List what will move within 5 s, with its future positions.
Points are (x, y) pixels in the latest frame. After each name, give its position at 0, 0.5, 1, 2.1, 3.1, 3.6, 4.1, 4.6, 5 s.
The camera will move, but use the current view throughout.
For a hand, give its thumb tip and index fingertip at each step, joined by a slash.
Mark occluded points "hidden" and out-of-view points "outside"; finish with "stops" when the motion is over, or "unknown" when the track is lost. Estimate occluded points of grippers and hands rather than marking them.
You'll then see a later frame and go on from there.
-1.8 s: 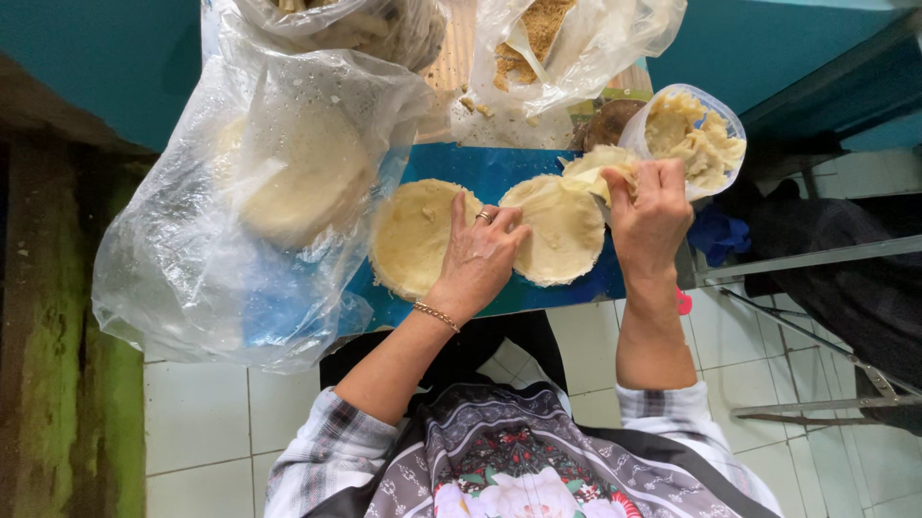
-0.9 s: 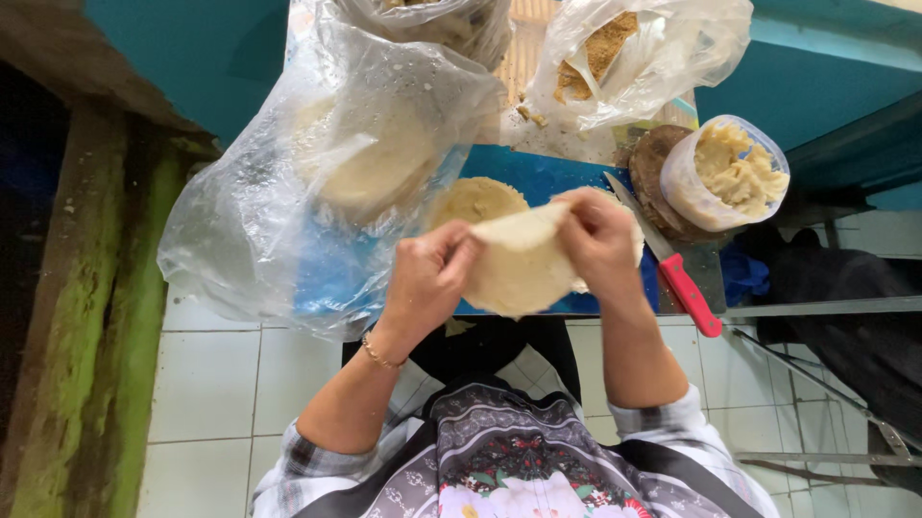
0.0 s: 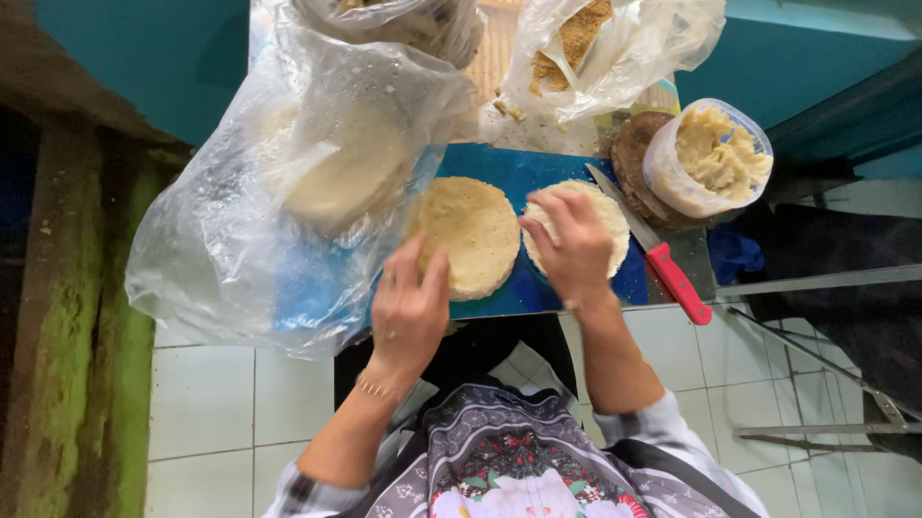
thin round pastry wrapper: (588, 224) (588, 224) (588, 224) (588, 224) (587, 219) (589, 220) (595, 211) (613, 180) (587, 238)
left hand: (444, 266)/(446, 240) (588, 362)/(619, 349) (531, 322)/(541, 283) (535, 317)/(539, 289) (598, 275)/(588, 272) (591, 249)/(586, 248) (564, 221)/(564, 216) (593, 162)/(597, 155) (561, 229)/(564, 216)
right hand: (523, 221)/(538, 195) (572, 262)/(579, 240) (572, 278)/(577, 268) (554, 275)/(560, 266) (609, 266)/(614, 257) (604, 269)/(627, 238) (587, 219)/(595, 198) (595, 237)/(636, 210) (565, 239)/(578, 208)

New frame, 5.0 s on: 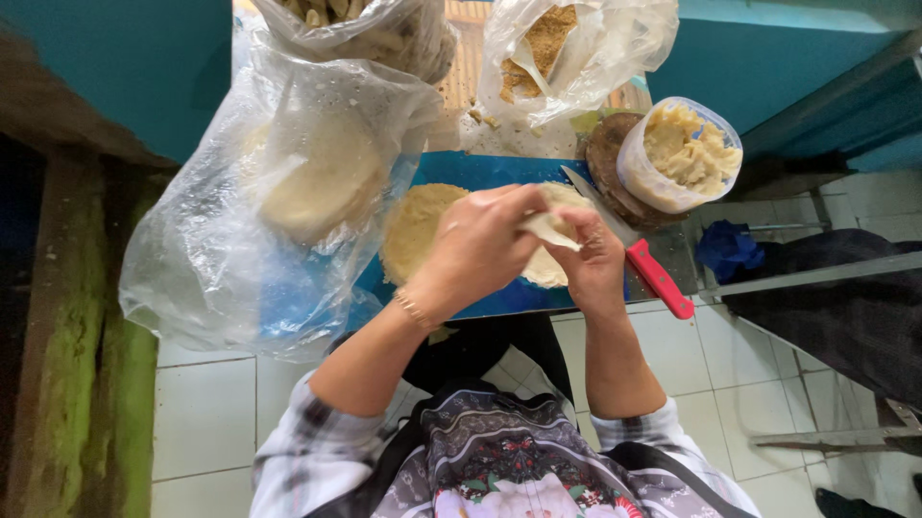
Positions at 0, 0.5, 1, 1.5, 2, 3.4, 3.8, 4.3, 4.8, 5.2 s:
thin round pastry wrapper: (549, 233) (450, 244) (444, 246) (431, 237) stops
thin round pastry wrapper: (550, 265) (550, 265) (550, 265) (550, 265) (550, 265) (566, 217) (565, 216) (565, 215) (567, 208) (567, 206)
left hand: (533, 228)/(536, 215) (418, 224)/(410, 216) (394, 248)/(396, 216) (457, 303)/(465, 287) (538, 282)/(537, 281) (534, 265)/(529, 261) (525, 261)/(534, 251) (520, 246)/(530, 238) (522, 226)/(533, 222) (512, 225)/(533, 191)
right hand: (544, 239)/(555, 208) (464, 208)/(471, 206) (446, 205)/(450, 195) (567, 273)/(570, 259) (556, 288)/(561, 278) (544, 271)/(555, 264) (548, 268)/(552, 257) (546, 248)/(548, 237) (537, 231)/(545, 221) (561, 211)/(571, 207)

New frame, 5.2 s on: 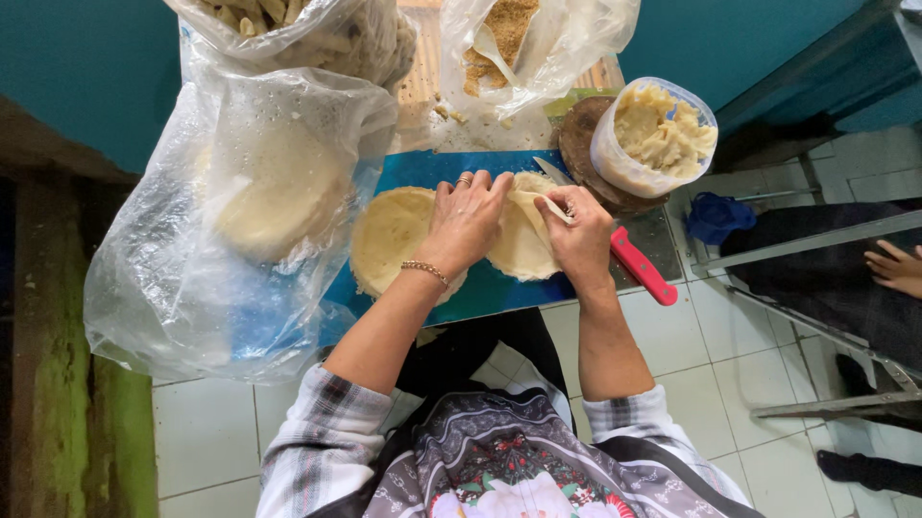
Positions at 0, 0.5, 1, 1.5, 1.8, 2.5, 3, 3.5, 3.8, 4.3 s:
thin round pastry wrapper: (539, 199) (579, 185) (502, 235) (428, 251) (422, 246) (410, 242) stops
thin round pastry wrapper: (521, 248) (521, 248) (521, 248) (521, 248) (521, 248) (521, 248) (521, 248) (521, 218) (522, 217) (523, 210)
left hand: (491, 219)/(509, 182) (485, 212)/(513, 169) (478, 248)/(451, 168) (397, 234)/(396, 223) (398, 233)/(391, 211) (424, 295)/(427, 274) (505, 313)/(512, 284) (509, 309)/(518, 278) (512, 304)/(520, 271) (519, 252)/(513, 242)
right hand: (539, 201)/(549, 196) (596, 164)/(609, 164) (504, 206)/(511, 197) (436, 207)/(442, 206) (433, 203)/(440, 195) (533, 246)/(538, 231) (528, 274)/(534, 265) (528, 257)/(536, 254) (534, 249)/(538, 245) (532, 235)/(535, 227)

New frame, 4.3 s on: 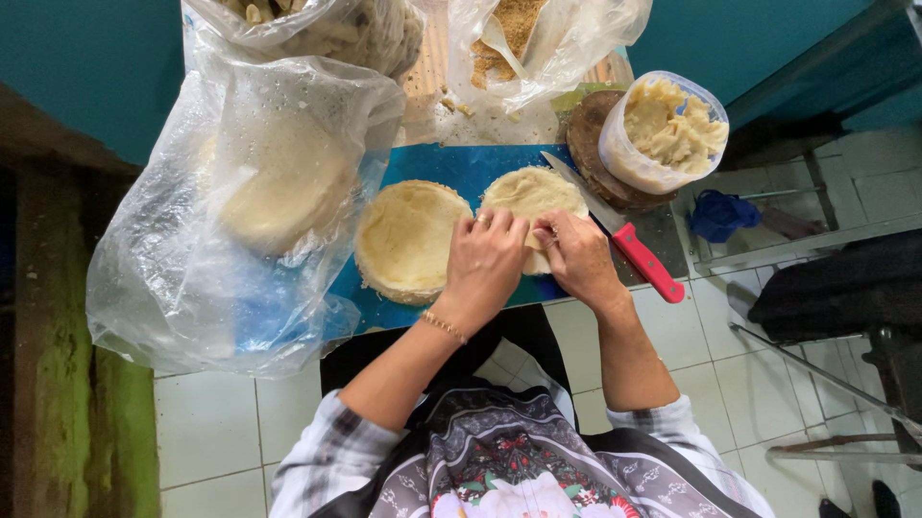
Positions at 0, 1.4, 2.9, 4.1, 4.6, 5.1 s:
thin round pastry wrapper: (533, 204) (571, 128) (414, 241) (404, 234) stops
left hand: (525, 248)/(519, 238) (512, 262)/(519, 239) (402, 245)/(379, 206) (514, 312)/(523, 281) (515, 306)/(527, 271) (514, 239)/(513, 232)
right hand: (538, 232)/(541, 223) (602, 70)/(615, 66) (444, 204)/(441, 172) (537, 265)/(537, 258) (537, 244)/(543, 239) (542, 234)/(550, 218)

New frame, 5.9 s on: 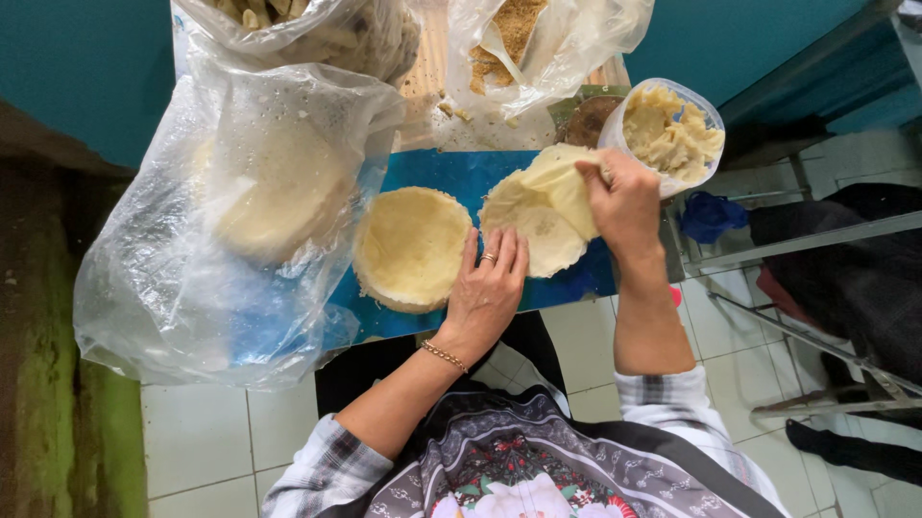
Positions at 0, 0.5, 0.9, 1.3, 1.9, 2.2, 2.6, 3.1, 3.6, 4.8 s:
thin round pastry wrapper: (565, 186) (553, 209) (425, 264) (408, 255) stops
left hand: (511, 272)/(516, 236) (512, 246)/(477, 185) (408, 247)/(408, 247) (393, 232)/(375, 198) (399, 247)/(383, 224) (406, 253)/(395, 239) (435, 270)/(422, 241) (503, 286)/(509, 262) (532, 244)/(532, 247) (527, 219)/(522, 215)
right hand: (580, 163)/(590, 161) (572, 165)/(575, 157) (457, 208)/(464, 205) (433, 190)/(440, 185) (448, 180)/(458, 159) (449, 181)/(453, 175) (510, 212)/(517, 194) (521, 236)/(522, 228) (561, 249)/(561, 241) (535, 237)/(542, 218)

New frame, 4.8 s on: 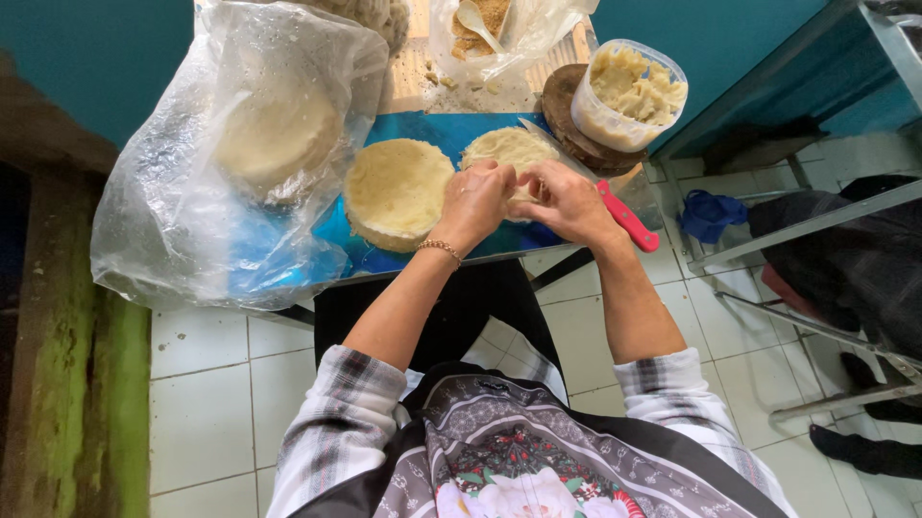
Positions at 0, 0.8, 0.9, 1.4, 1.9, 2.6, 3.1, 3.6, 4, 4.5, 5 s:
thin round pastry wrapper: (510, 161) (496, 172) (502, 174) (492, 175) (497, 171) (537, 99) (486, 120) (430, 212) (402, 191) stops
left hand: (512, 187)/(507, 184) (515, 226)/(511, 204) (514, 227)/(512, 206) (514, 230)/(512, 207) (514, 229)/(512, 211) (512, 231)/(511, 217) (466, 195)/(443, 157) (397, 188)/(394, 182) (376, 148)/(375, 148) (397, 181)/(394, 177) (495, 229)/(500, 223)
right hand: (519, 201)/(525, 184) (509, 153)/(516, 152) (514, 128)/(524, 127) (482, 162)/(504, 141) (493, 130)/(516, 119) (522, 42)/(548, 27) (482, 63)/(488, 51) (441, 154)/(441, 144) (398, 126)/(401, 114) (430, 129)/(435, 119) (546, 216)/(545, 200)

